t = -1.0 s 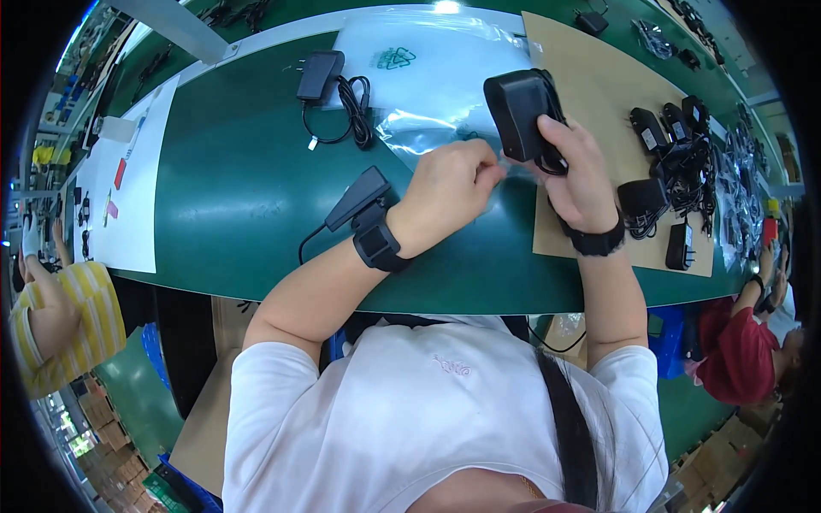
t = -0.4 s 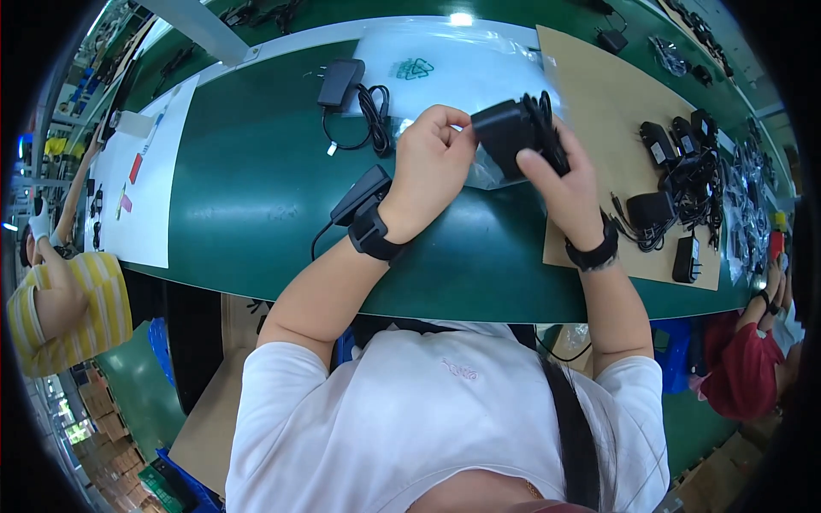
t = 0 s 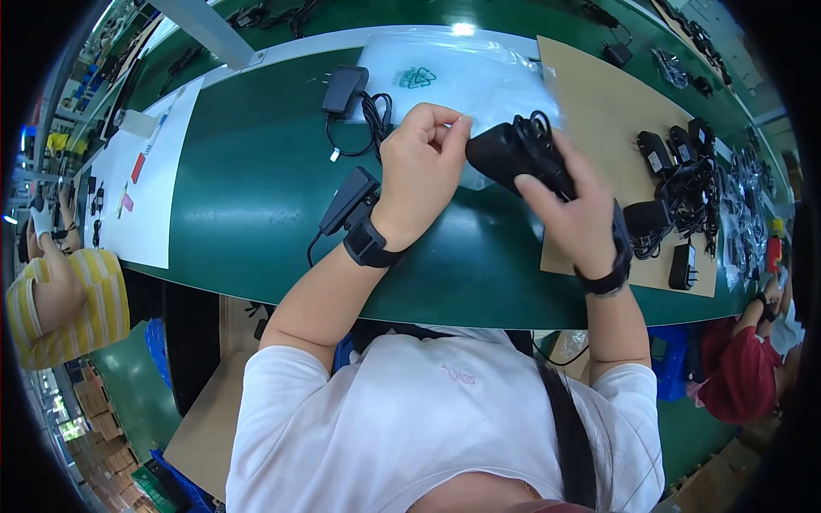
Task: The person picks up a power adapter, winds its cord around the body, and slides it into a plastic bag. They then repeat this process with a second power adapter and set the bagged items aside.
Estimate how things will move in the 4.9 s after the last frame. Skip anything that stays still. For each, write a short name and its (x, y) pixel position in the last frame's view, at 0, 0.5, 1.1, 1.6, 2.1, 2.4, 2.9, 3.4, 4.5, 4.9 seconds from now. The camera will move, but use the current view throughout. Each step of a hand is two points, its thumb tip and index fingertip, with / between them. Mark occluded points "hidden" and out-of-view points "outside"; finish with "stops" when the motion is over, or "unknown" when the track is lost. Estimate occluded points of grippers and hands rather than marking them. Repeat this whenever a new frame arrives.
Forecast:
black power adapter with coiled cord: (516, 154) (494, 132) (491, 84) (444, 99) (392, 97) (403, 99) (422, 111) (453, 129) (539, 37) (618, 48)
clear plastic bag: (494, 135) (441, 129) (514, 95) (476, 116) (442, 100) (450, 86) (470, 91) (467, 113) (533, 37) (618, 48)
left hand: (465, 125)/(457, 125) (511, 171)/(510, 167) (533, 191)/(531, 175) (436, 90)/(451, 91) (409, 90)/(407, 77) (412, 89)/(406, 74) (428, 98)/(425, 79) (442, 104)/(442, 113) (370, 88)/(377, 91) (353, 101)/(348, 95)
right hand: (533, 173)/(546, 132) (507, 150)/(498, 122) (501, 90)/(492, 82) (452, 119)/(453, 90) (493, 93)/(486, 66) (486, 99)/(514, 51) (470, 106)/(450, 84) (474, 102)/(453, 111) (547, 31)/(533, 22) (546, 1)/outside

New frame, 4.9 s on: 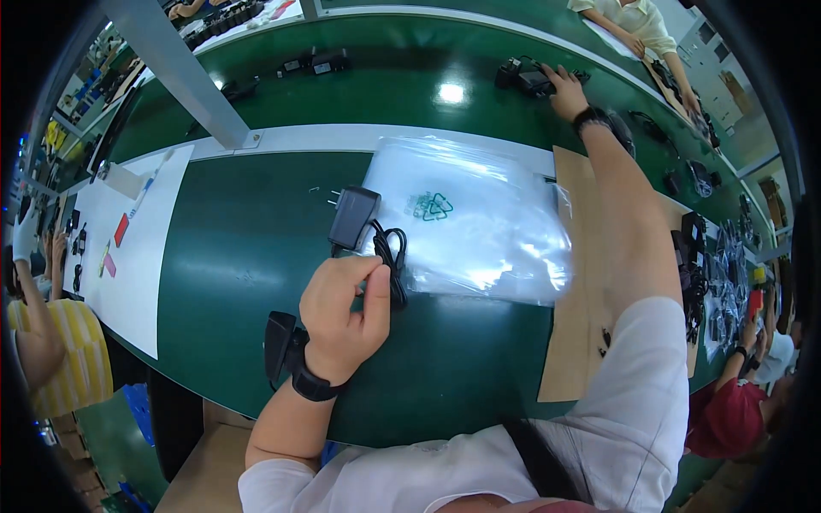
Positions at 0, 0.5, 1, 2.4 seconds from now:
black power adapter with cord: (535, 81) (627, 105) (742, 433) (405, 380)
left hand: (379, 266)/(375, 262) (392, 269)/(390, 269) (463, 279)/(443, 224) (442, 299)/(415, 265)
right hand: (557, 95)/(548, 67) (612, 108)/(620, 83) (747, 169)/(696, 124) (445, 311)/(438, 241)

